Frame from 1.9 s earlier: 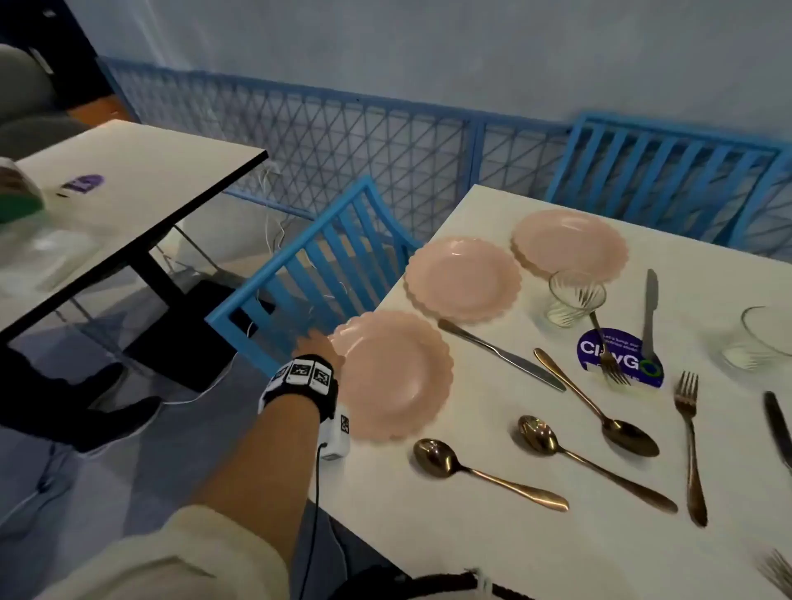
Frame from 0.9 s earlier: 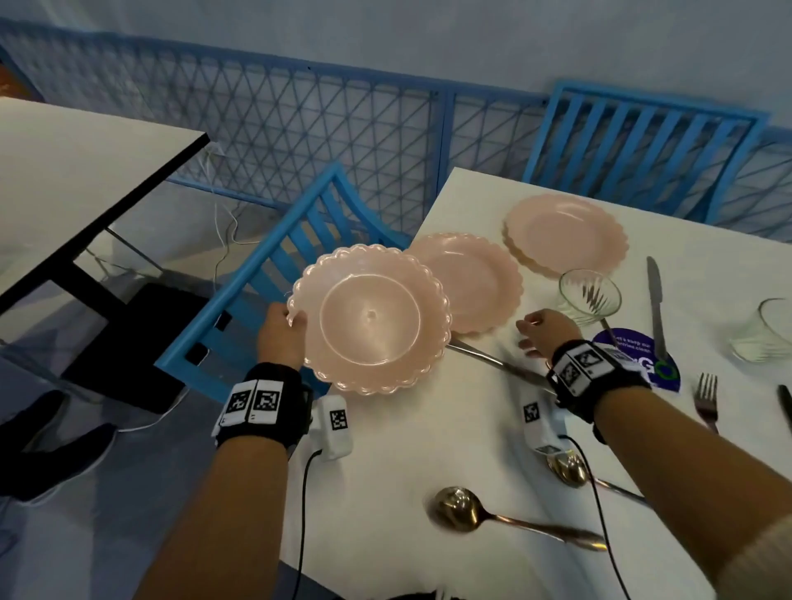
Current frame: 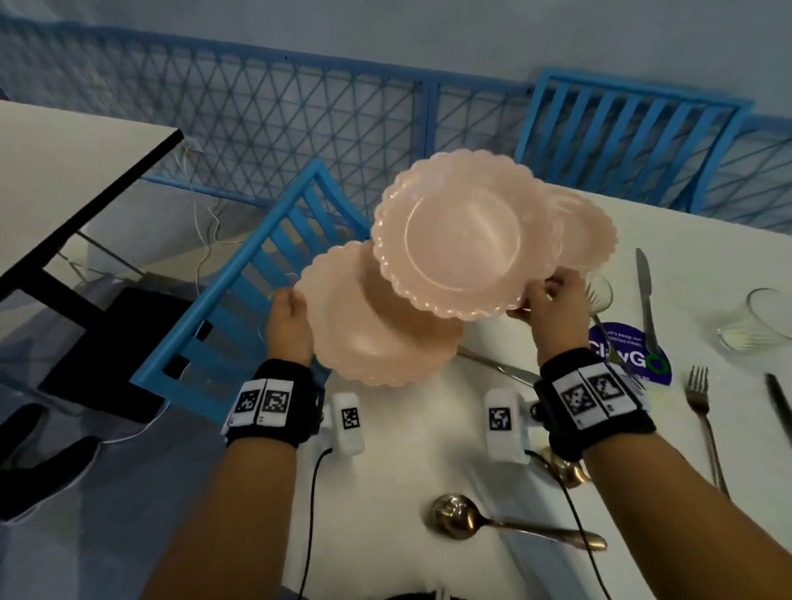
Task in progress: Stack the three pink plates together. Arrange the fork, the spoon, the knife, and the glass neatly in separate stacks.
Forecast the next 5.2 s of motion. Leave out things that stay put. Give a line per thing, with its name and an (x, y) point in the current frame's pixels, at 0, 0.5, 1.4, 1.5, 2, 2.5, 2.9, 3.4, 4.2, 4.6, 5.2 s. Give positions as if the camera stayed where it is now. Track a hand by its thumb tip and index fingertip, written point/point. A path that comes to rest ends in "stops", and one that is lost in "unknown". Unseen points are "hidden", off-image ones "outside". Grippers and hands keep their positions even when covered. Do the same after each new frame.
pink scalloped plate: (376, 314) (530, 323) (677, 282) (672, 281) (674, 311) (722, 418) outside hidden hidden hidden hidden
pink scalloped plate: (465, 234) (542, 307) (685, 273) (680, 272) (684, 304) (740, 417) outside hidden hidden hidden hidden
pink scalloped plate: (572, 229) (572, 229) (560, 220) (556, 221) (552, 158) (738, 393) outside outside outside outside outside
left hand: (299, 290)/(309, 295) (447, 257)/(463, 270) (526, 241)/(509, 231) (521, 232)/(508, 231) (468, 189)/(463, 174) (593, 343)/(584, 295) (776, 513)/(750, 467) outside/(788, 512) (772, 522)/(760, 500) outside (768, 471)/(744, 414)
right hand: (533, 281)/(540, 265) (599, 348)/(603, 322) (733, 317)/(750, 299) (731, 315)/(746, 298) (756, 345)/(763, 321) outside outside outside outside outside outside

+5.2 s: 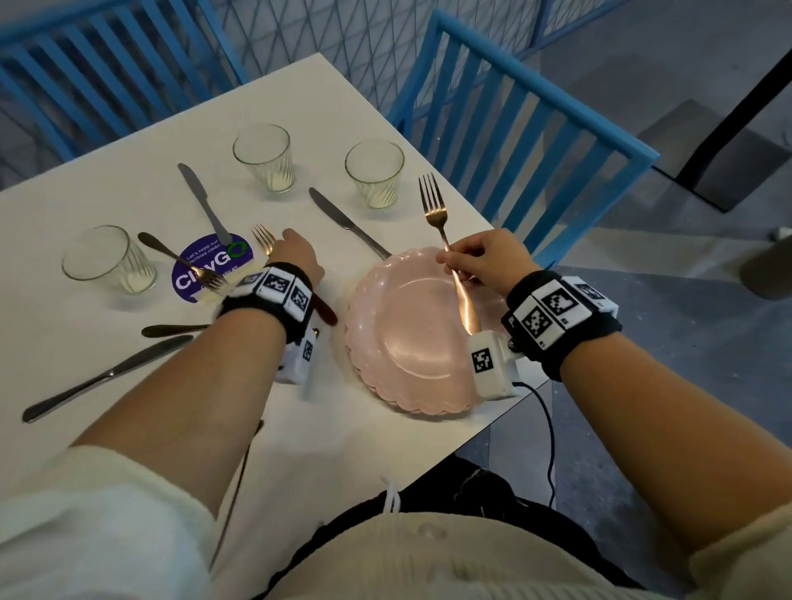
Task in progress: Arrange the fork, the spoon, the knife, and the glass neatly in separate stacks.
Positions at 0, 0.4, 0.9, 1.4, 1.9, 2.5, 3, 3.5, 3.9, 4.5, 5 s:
gold fork: (449, 254) (439, 260) (386, 262) (259, 305) (115, 352) (85, 313) (106, 295) (171, 225) (214, 264) (322, 354) (351, 391)
gold fork: (291, 272) (298, 272) (300, 231) (232, 326) (96, 363) (59, 317) (83, 297) (153, 228) (201, 267) (316, 357) (353, 390)
gold fork: (182, 261) (182, 261) (182, 261) (182, 261) (182, 261) (168, 255) (196, 243) (218, 215) (234, 272) (324, 348) (360, 387)
left hand: (314, 266)/(281, 241) (316, 265)/(307, 262) (298, 245)/(318, 259) (224, 336)/(248, 351) (87, 385)/(114, 400) (31, 337)/(53, 353) (47, 314)/(74, 326) (101, 243)/(118, 236) (174, 289)/(193, 300) (304, 366)/(312, 363) (339, 404)/(338, 414)
right hand: (439, 252)/(438, 258) (430, 255)/(429, 261) (375, 262)/(370, 268) (239, 329)/(240, 339) (223, 320)/(213, 320) (180, 274)/(183, 251) (196, 250)/(214, 235) (189, 220)/(193, 221) (216, 272)/(209, 271) (293, 344)/(308, 345) (325, 373)/(343, 365)

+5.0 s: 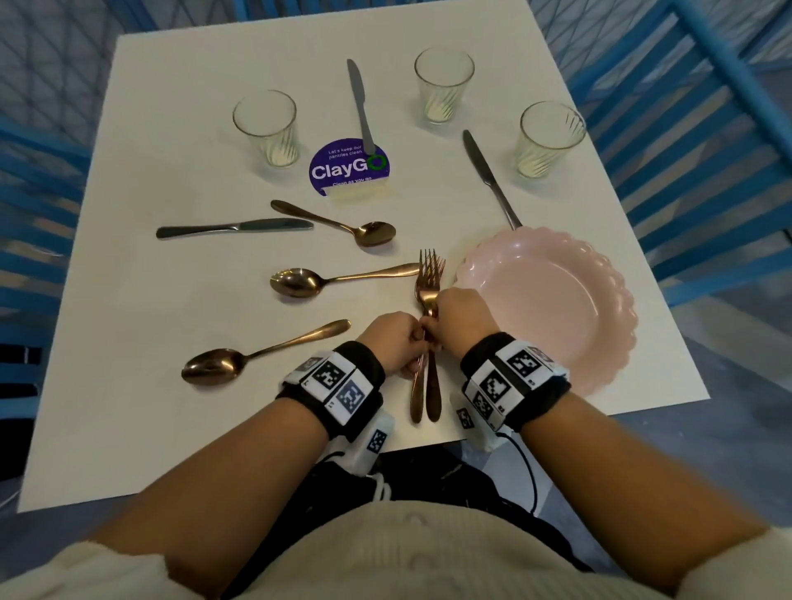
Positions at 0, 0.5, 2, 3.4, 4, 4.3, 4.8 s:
gold fork: (422, 336) (415, 346) (423, 357) stops
gold fork: (426, 336) (424, 348) (438, 357) stops
gold fork: (434, 336) (434, 350) (453, 356) stops
gold spoon: (264, 353) (264, 353) (297, 234) (449, 234) (392, 277) (391, 307) (391, 327)
gold spoon: (346, 277) (346, 277) (277, 288) (457, 223) (388, 270) (385, 301) (384, 313)
gold spoon: (338, 224) (338, 224) (338, 224) (355, 197) (350, 275) (368, 323) (375, 339)
left hand: (425, 341)/(424, 348) (421, 343)/(409, 338) (255, 294)/(273, 283) (360, 189)/(369, 190) (356, 260)/(352, 259) (367, 309)/(362, 309) (375, 324)/(368, 329)
right hand: (423, 308)/(438, 308) (431, 307)/(434, 286) (290, 248)/(303, 254) (435, 240)/(428, 233) (378, 283)/(375, 286) (374, 315)/(378, 323) (378, 325)/(384, 326)

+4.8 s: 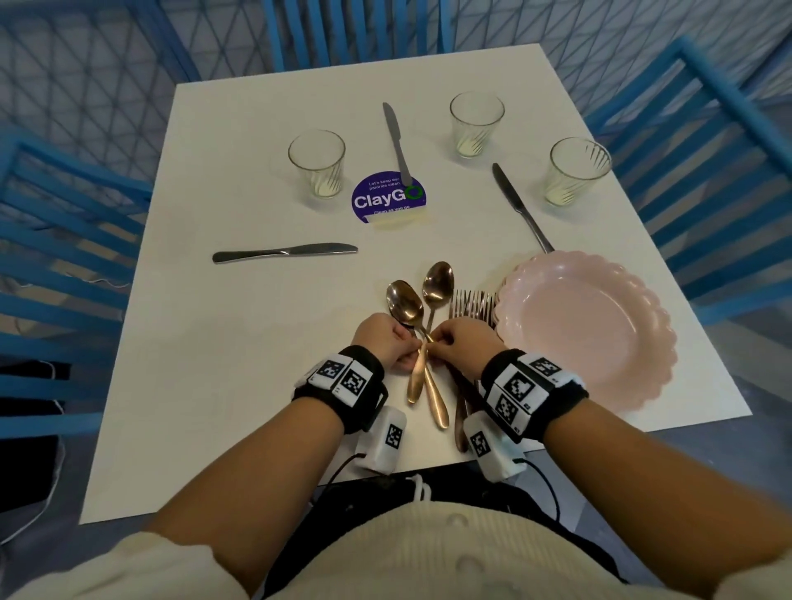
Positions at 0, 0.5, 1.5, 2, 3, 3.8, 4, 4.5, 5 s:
silver table knife: (286, 252) (286, 252) (305, 241) (310, 228) (333, 155) (328, 155) (327, 162) (330, 165) (360, 241)
silver table knife: (523, 212) (523, 212) (495, 218) (483, 219) (339, 161) (335, 162) (334, 168) (335, 167) (364, 243)
silver table knife: (397, 145) (397, 145) (397, 145) (397, 145) (397, 145) (398, 151) (404, 157) (425, 129) (419, 247)
left hand: (420, 341)/(416, 346) (404, 297)/(390, 306) (292, 241)/(292, 238) (293, 246)/(291, 240) (339, 170)/(351, 179) (334, 172)/(343, 187) (334, 178)/(341, 193) (336, 178)/(338, 201) (369, 247)/(370, 261)
right hand: (425, 341)/(427, 343) (432, 316)/(431, 308) (502, 232)/(505, 236) (487, 230)/(493, 232) (385, 146)/(378, 157) (408, 178)/(419, 163) (410, 185)/(421, 180) (423, 137)/(415, 142) (413, 264)/(404, 268)

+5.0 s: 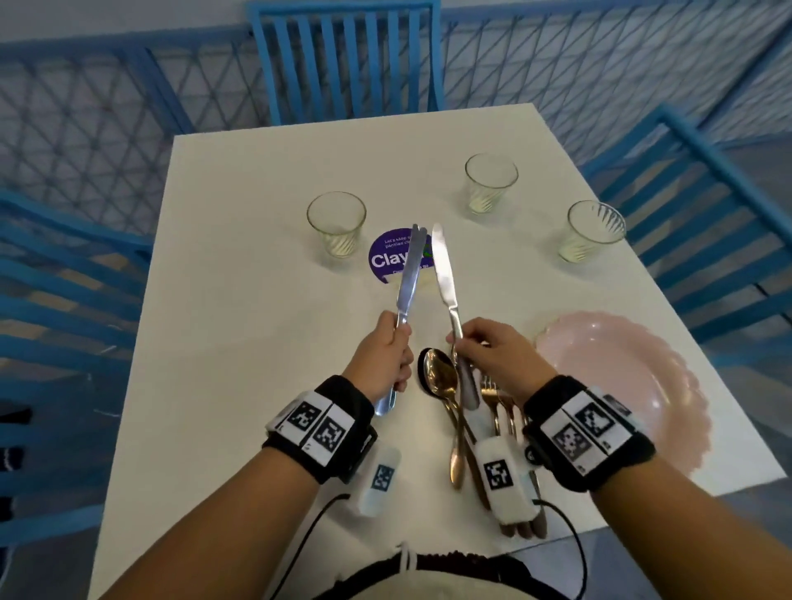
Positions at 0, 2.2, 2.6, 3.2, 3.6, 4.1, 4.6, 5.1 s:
silver table knife: (400, 315) (403, 421) stops
silver table knife: (403, 317) (417, 430) stops
silver table knife: (454, 315) (430, 420) stops
clear drinking glass: (338, 224) (338, 224) (367, 216) (419, 201) (463, 188) (488, 202) (520, 166) (535, 212)
clear drinking glass: (590, 230) (590, 230) (590, 230) (590, 230) (590, 230) (582, 227) (529, 233) (528, 231)

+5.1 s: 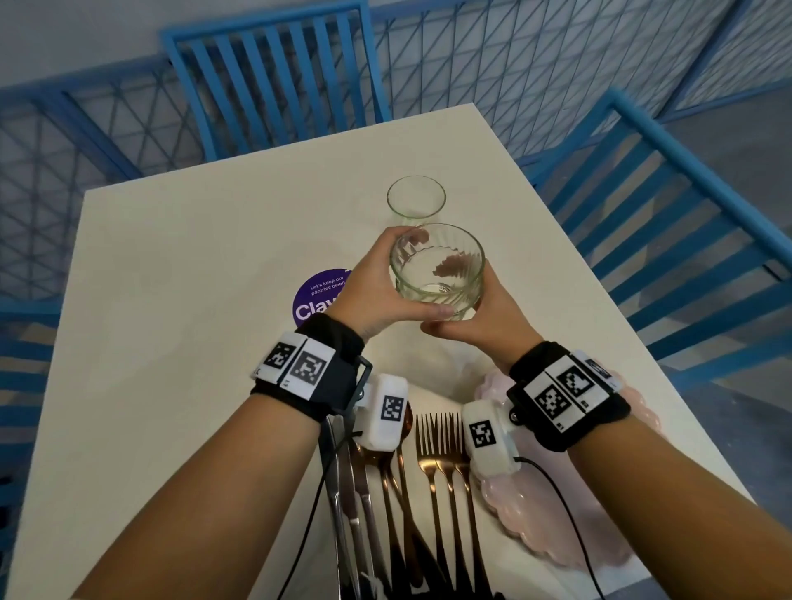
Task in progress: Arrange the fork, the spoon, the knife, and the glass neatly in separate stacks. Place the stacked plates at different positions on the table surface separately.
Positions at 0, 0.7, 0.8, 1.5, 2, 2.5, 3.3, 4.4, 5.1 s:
pink scalloped plate: (563, 476) (563, 476) (563, 476) (563, 476) (563, 476) (563, 476) (563, 476) (573, 391) (243, 357)
clear drinking glass: (437, 267) (473, 272) (476, 271) (445, 299) (383, 333) (372, 342) hidden hidden hidden
clear drinking glass: (438, 285) (472, 281) (475, 280) (443, 309) (384, 347) (373, 353) hidden hidden hidden
clear drinking glass: (416, 204) (416, 204) (416, 205) (369, 192) (362, 301) (366, 332) (349, 340) (349, 340) hidden
left hand: (457, 311)/(428, 235) (423, 234)/(376, 193) (429, 232)/(378, 189) (393, 221)/(355, 168) (382, 339)/(353, 263) (378, 369)/(353, 297) (433, 387)/(420, 328) (459, 333)/(455, 296) (140, 385)/(118, 371)
right hand: (422, 324)/(442, 264) (451, 318)/(475, 262) (453, 318)/(476, 262) (426, 346)/(448, 284) (378, 382)/(392, 312) (363, 392)/(373, 317) (498, 381)/(502, 345) (645, 355)/(635, 326) (348, 331)/(325, 329)

